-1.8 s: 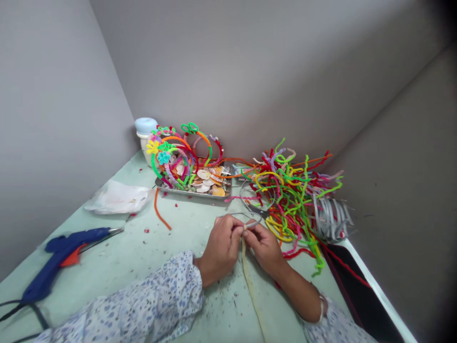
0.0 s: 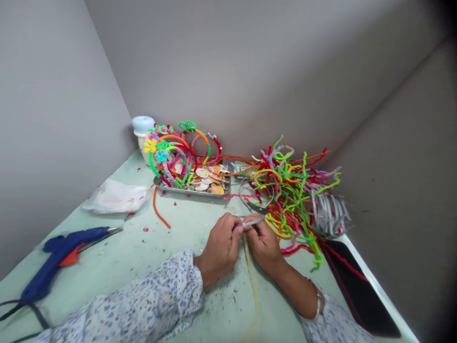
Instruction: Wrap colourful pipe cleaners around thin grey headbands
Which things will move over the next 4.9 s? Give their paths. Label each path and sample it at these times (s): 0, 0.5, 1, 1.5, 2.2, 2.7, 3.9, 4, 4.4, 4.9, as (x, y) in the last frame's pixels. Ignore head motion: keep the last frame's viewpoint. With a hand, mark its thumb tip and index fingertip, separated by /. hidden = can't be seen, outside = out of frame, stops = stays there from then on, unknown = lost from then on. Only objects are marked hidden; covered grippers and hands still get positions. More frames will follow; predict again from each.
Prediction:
thin grey headband, partly wrapped: (250, 223) (253, 227) (255, 231) (251, 225) (247, 220) (248, 224) (238, 214) (238, 213) (238, 211) (240, 214)
pale yellow pipe cleaner: (252, 279) (254, 278) (254, 278) (252, 276) (243, 273) (238, 220) (286, 189) (288, 203) (306, 203) (315, 219)
left hand: (241, 227)/(243, 231) (244, 231)/(247, 235) (248, 233)/(250, 240) (244, 229)/(246, 233) (244, 235)/(248, 236) (245, 242)/(256, 239) (241, 225)/(245, 225) (240, 223)/(243, 224) (236, 219)/(239, 222) (235, 219)/(238, 221)
right hand: (247, 224)/(244, 225) (249, 223)/(245, 225) (250, 223)/(248, 225) (249, 224)/(246, 217) (253, 220)/(256, 236) (254, 223)/(252, 234) (259, 229)/(255, 225) (259, 229)/(255, 226) (255, 229)/(252, 227) (251, 228)/(247, 229)

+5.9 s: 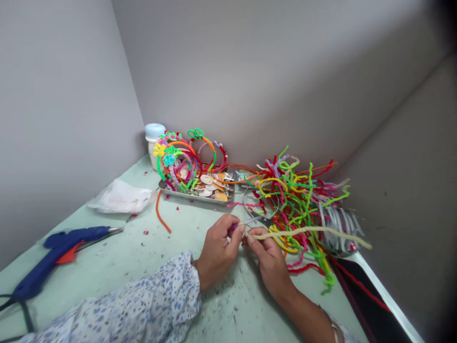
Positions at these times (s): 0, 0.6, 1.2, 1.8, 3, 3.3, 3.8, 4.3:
thin grey headband, partly wrapped: (247, 223) (247, 222) (251, 229) (253, 231) (254, 237) (256, 240) (255, 238) (248, 232)
pale yellow pipe cleaner: (307, 230) (288, 252) (287, 252) (288, 252) (293, 252) (293, 253) (292, 249) (277, 237)
left hand: (242, 227)/(240, 233) (242, 228)/(241, 233) (243, 234)/(245, 235) (246, 236)/(248, 242) (251, 242)/(249, 247) (253, 244)/(252, 248) (252, 243)/(252, 245) (251, 242)/(250, 252)
right hand: (250, 235)/(247, 239) (253, 250)/(250, 244) (249, 238)/(245, 240) (250, 238)/(245, 237) (264, 223)/(253, 229) (261, 225)/(246, 233) (260, 225)/(248, 223) (260, 229)/(253, 221)

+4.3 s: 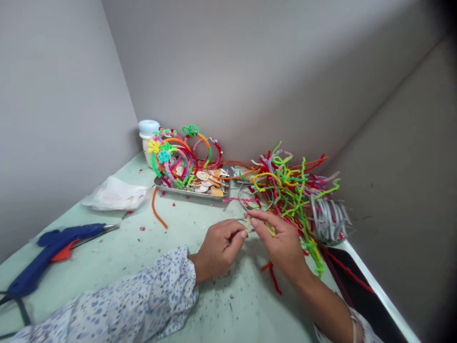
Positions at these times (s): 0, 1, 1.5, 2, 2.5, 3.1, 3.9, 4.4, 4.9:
thin grey headband, partly wrapped: (243, 224) (238, 217) (235, 210) (235, 212) (237, 216) stops
pale yellow pipe cleaner: (270, 228) (276, 202) (246, 189) (246, 191) (257, 208) (262, 210) (280, 199) (286, 214) (288, 215)
red pipe cleaner: (272, 269) (272, 269) (260, 237) (281, 216) hidden hidden hidden hidden hidden
left hand: (245, 233)/(244, 243) (239, 228)/(242, 234) (231, 216)/(236, 219) (231, 218)/(236, 220) (243, 234)/(247, 240) (244, 235)/(246, 244) (237, 225)/(240, 233) (232, 219)/(236, 232) (236, 220)/(234, 232)
right hand: (254, 221)/(247, 213) (276, 211)/(276, 193) (266, 237)/(264, 239) (282, 217)/(281, 218) (251, 222)/(245, 224) (251, 226)/(249, 230) (253, 240)/(250, 237) (250, 236)/(250, 235) (250, 236)/(249, 235)

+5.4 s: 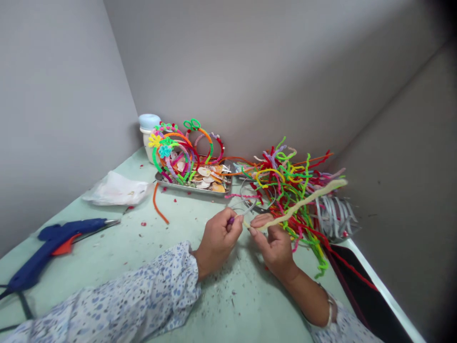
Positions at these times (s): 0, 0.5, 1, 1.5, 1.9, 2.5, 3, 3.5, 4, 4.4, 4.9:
thin grey headband, partly wrapped: (241, 214) (243, 217) (246, 217) (247, 218) (250, 221) (257, 230) (259, 233) (259, 231) (244, 211) stops
pale yellow pipe cleaner: (295, 208) (300, 205) (302, 208) (298, 212) (296, 220) (289, 229) (286, 232) (285, 226) (273, 213) stops
left hand: (240, 217)/(235, 229) (243, 220)/(236, 232) (246, 224)/(240, 229) (241, 223)/(241, 225) (243, 226)/(244, 231) (247, 234)/(248, 239) (249, 237)/(251, 245) (249, 236)/(253, 240) (245, 229)/(247, 233) stops
right hand: (253, 230)/(253, 229) (253, 226)/(252, 226) (252, 224)/(252, 227) (250, 223)/(249, 227) (248, 223)/(245, 227) (249, 221)/(246, 223) (250, 220)/(246, 221) unknown

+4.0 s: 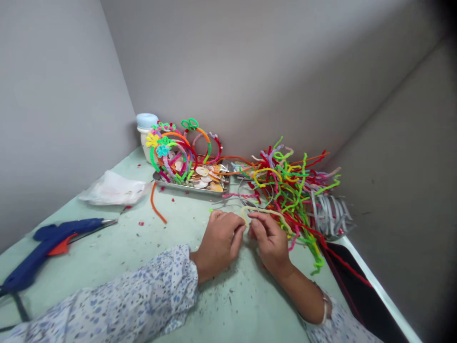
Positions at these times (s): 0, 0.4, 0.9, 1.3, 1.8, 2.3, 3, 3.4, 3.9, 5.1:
pale yellow pipe cleaner: (270, 212) (271, 215) (268, 214) (261, 213) (252, 213) (282, 215) (262, 206) (261, 206) (262, 207) (266, 210)
right hand: (254, 222)/(249, 218) (248, 220)/(240, 223) (250, 222)/(244, 221) (250, 225)/(246, 223) (246, 233)/(245, 225) (245, 236)/(250, 217) (250, 225)/(248, 228) (252, 225)/(249, 227) (252, 227)/(249, 230) (253, 235)/(250, 233)

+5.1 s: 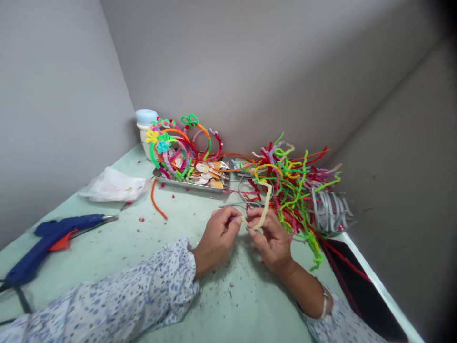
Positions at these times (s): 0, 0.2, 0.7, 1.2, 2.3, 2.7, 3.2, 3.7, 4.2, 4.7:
thin grey headband, partly wrapped: (239, 207) (239, 207) (239, 208) (240, 209) (245, 215) (246, 215) (246, 215) (245, 211) (238, 204) (243, 209)
pale yellow pipe cleaner: (266, 206) (267, 201) (274, 196) (277, 197) (300, 228) (295, 229) (299, 231) (301, 230) (283, 198) (285, 201)
left hand: (239, 218)/(242, 224) (239, 217)/(241, 225) (240, 217)/(239, 225) (241, 218)/(239, 225) (241, 219)/(238, 223) (242, 219)/(239, 222) (242, 217)/(239, 221) (241, 215)/(242, 213) (233, 206)/(233, 206) (238, 213)/(237, 214)
right hand: (253, 231)/(249, 229) (252, 232)/(248, 230) (250, 234)/(247, 230) (250, 233)/(247, 230) (250, 228)/(248, 224) (250, 222)/(249, 223) (250, 221)/(249, 222) (247, 224)/(248, 219) (254, 220)/(251, 217) (253, 216)/(252, 211)

